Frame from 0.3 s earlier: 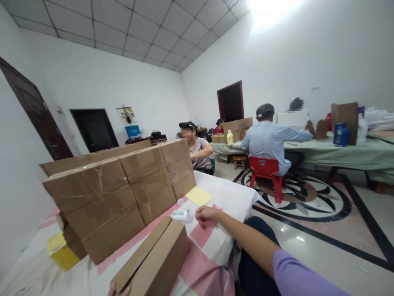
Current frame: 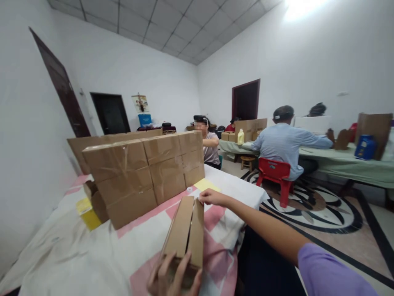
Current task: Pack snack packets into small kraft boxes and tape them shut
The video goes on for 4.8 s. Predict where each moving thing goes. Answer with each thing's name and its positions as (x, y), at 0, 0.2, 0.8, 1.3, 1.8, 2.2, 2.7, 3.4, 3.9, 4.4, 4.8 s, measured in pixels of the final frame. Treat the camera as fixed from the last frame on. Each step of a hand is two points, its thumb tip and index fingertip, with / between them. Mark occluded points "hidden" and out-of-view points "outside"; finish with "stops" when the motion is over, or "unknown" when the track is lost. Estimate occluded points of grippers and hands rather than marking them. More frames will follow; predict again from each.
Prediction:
small kraft cardboard box: hidden (182, 231) (174, 221) (177, 217) (175, 218) (171, 224) (172, 222) (177, 226) (181, 223) (186, 221) (185, 225)
strip of clear tape: hidden (187, 198) (175, 201) (173, 203) (171, 199) (167, 211) (168, 210) hidden hidden (182, 195) (176, 200)
right hand: (199, 203)/(203, 205) (187, 203)/(192, 205) (173, 204)/(180, 207) (174, 202)/(180, 203) (170, 196)/(173, 200) (172, 208)/(168, 206) (173, 212)/(168, 206) (170, 223)/(174, 222) (175, 196)/(176, 199) (184, 191)/(183, 194) (177, 199)/(176, 201)

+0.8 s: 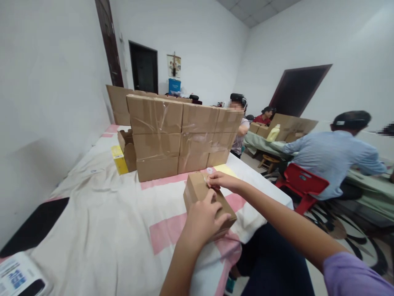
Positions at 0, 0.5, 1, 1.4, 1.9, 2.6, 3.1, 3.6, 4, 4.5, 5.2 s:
small kraft cardboard box: (204, 200) (204, 196) (202, 197) (202, 202) (202, 201) (205, 206) (210, 205) (215, 204) (212, 207) stops
strip of clear tape: (206, 180) (203, 181) (201, 177) (196, 187) (196, 186) hidden hidden (214, 177) (205, 179) (205, 186) (207, 187)
left hand: (226, 212)/(222, 210) (219, 206)/(218, 197) (222, 203)/(219, 196) (197, 188)/(193, 199) (195, 187)/(193, 198) (202, 190)/(197, 199) (216, 199)/(219, 202) (217, 198)/(226, 196) (216, 199)/(223, 196) stops
right hand: (205, 183)/(210, 188) (205, 181)/(210, 184) (201, 173)/(202, 178) (202, 185)/(197, 182) (202, 190)/(197, 182) (194, 198)/(198, 199) (205, 175)/(206, 178) (218, 173)/(215, 176) (208, 179)/(204, 180) (204, 185)/(197, 177) (203, 189)/(196, 178)

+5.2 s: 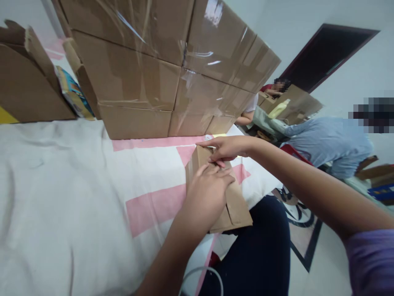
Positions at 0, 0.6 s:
right hand: (209, 164)/(197, 146) (215, 166)/(221, 159)

